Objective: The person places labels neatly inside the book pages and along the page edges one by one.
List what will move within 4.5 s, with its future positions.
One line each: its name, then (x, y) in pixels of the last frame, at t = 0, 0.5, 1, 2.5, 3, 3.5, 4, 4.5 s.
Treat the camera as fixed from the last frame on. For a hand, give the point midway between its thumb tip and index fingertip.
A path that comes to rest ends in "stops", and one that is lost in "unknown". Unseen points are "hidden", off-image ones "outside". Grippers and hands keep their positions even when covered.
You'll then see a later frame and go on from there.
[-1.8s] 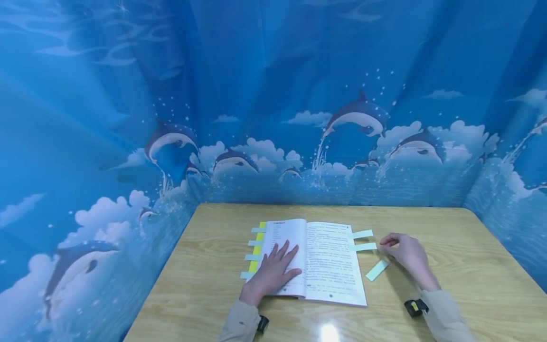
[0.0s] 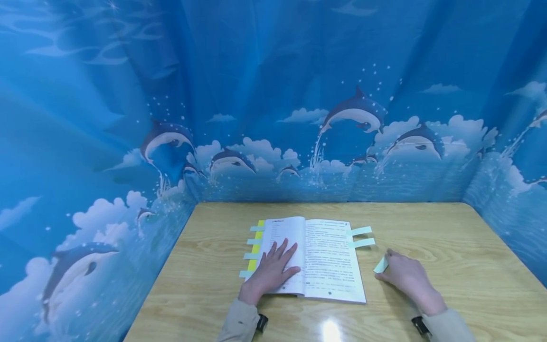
right hand: (382, 267) (383, 266) (384, 262) (392, 257) (396, 256) (388, 258) (395, 252) (400, 253)

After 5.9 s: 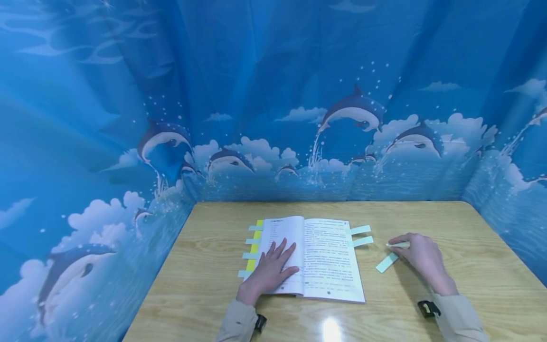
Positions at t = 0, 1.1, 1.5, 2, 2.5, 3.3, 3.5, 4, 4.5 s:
pale green sticky label: (397, 245) (374, 244) (361, 253) (357, 259) (358, 259) (359, 261) (359, 261) (366, 259) (366, 259)
right hand: (390, 246) (368, 244) (357, 252) (355, 257) (355, 259) (353, 261) (354, 259) (366, 256) (382, 262)

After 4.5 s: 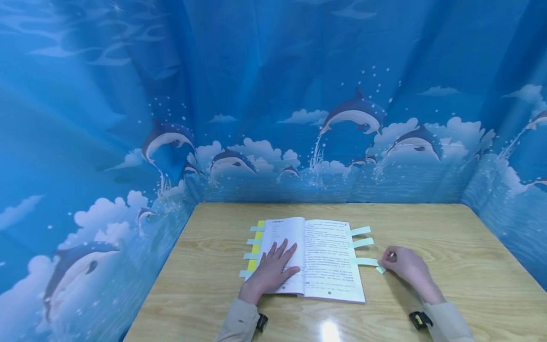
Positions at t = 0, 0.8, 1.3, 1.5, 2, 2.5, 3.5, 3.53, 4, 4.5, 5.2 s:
pale green sticky label pad: (382, 268) (387, 264) (391, 263) stops
right hand: (382, 262) (384, 267) (389, 264) (390, 264) (389, 265) (390, 263) (394, 258) stops

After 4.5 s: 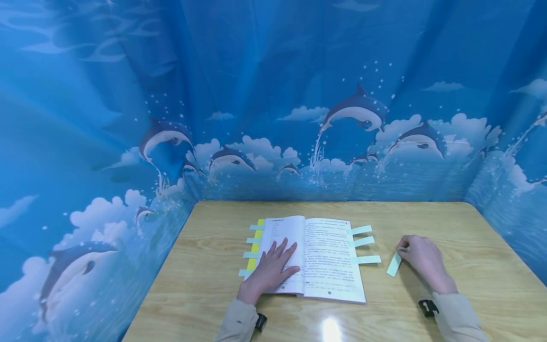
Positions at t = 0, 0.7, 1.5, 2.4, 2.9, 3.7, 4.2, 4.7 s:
pale green sticky label: (402, 249) (399, 248) (402, 246) (404, 246) (406, 243) (397, 245) (381, 259) (366, 276)
right hand: (401, 253) (397, 253) (399, 254) (397, 249) (397, 243) (387, 243) (370, 258) (361, 274)

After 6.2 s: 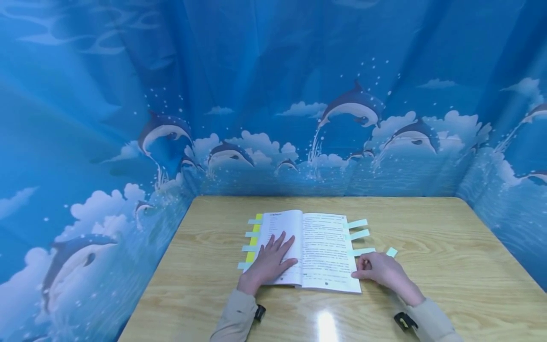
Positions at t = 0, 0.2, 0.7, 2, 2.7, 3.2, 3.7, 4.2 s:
yellow-covered book: (302, 250) (302, 250) (302, 250) (303, 248) (305, 245) (316, 247) (326, 244) (328, 250)
right hand: (357, 275) (361, 274) (369, 256) (323, 282) (297, 268) (305, 269) (335, 278) (354, 283)

